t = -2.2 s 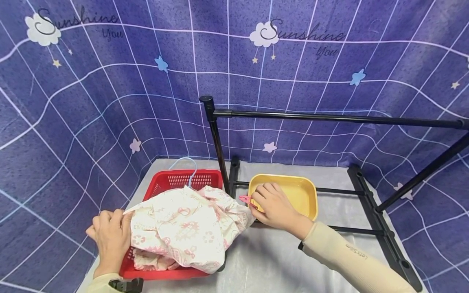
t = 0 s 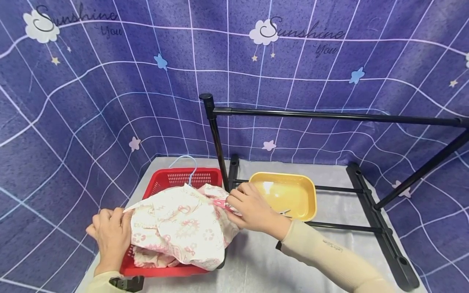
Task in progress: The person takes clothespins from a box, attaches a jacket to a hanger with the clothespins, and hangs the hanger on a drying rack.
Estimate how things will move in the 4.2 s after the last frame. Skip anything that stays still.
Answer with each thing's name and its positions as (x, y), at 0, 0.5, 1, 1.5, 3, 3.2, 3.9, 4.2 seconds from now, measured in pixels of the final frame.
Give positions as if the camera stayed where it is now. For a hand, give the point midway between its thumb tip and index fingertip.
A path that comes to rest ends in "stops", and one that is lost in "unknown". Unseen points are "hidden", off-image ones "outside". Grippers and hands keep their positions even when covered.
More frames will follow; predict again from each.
pink clothespin: (221, 203) (213, 205) (207, 205) (203, 204) (188, 206) (186, 205) (177, 205) (174, 202)
right hand: (224, 207) (216, 209) (211, 209) (208, 208) (191, 208) (189, 208) (181, 208) (177, 205)

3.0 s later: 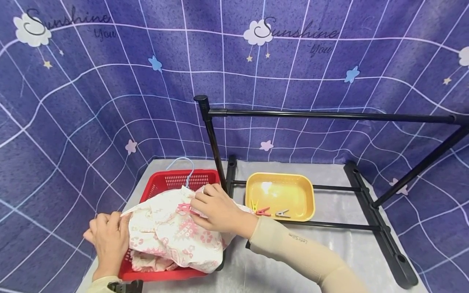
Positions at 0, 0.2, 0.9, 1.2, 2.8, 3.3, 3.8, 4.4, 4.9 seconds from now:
pink clothespin: (184, 208) (183, 208) (173, 208) (170, 205) hidden (159, 202) stops
right hand: (188, 210) (186, 210) (177, 211) (174, 207) unknown

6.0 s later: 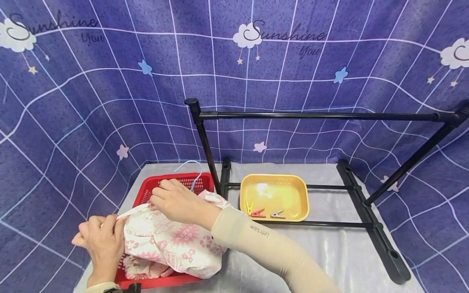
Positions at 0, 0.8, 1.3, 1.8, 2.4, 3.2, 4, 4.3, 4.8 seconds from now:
right hand: (150, 203) (147, 207) (147, 208) (146, 207) (152, 209) (170, 210) (186, 214) (190, 218) (199, 222)

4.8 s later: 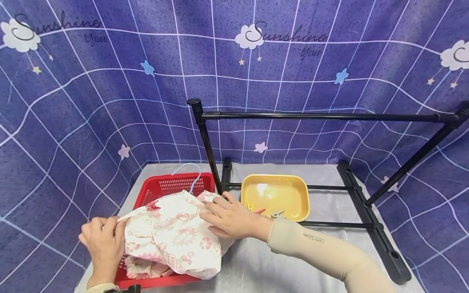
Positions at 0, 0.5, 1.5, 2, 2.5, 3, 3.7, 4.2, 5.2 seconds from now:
right hand: (201, 221) (210, 222) (228, 213) (235, 207) (243, 202) (252, 200) (260, 205) (266, 207) (272, 211)

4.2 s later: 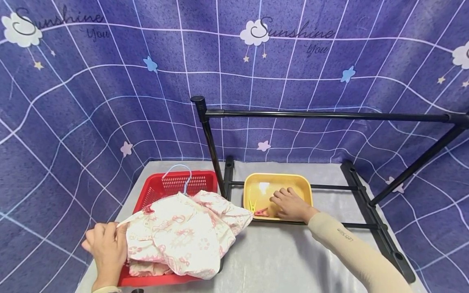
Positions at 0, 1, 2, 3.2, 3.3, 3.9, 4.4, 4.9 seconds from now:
pale gray clothespin: (280, 214) (280, 214) (278, 211) (280, 207) (280, 206) (282, 204) (281, 202) (281, 199)
right hand: (269, 207) (274, 210) (276, 211) (278, 208) (279, 207) (280, 205) (281, 203) (279, 200)

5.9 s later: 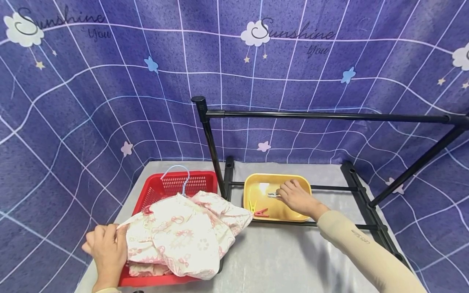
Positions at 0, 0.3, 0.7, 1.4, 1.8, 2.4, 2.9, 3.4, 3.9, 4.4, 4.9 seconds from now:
pale gray clothespin: (274, 195) (273, 195) (272, 194) (268, 195) (264, 196) (257, 202) (252, 208) (250, 211) (248, 212) (245, 210) (244, 211)
right hand: (273, 196) (273, 195) (271, 195) (268, 195) (265, 197) (257, 203) (254, 208) (251, 210) (248, 212) (244, 210) (244, 209)

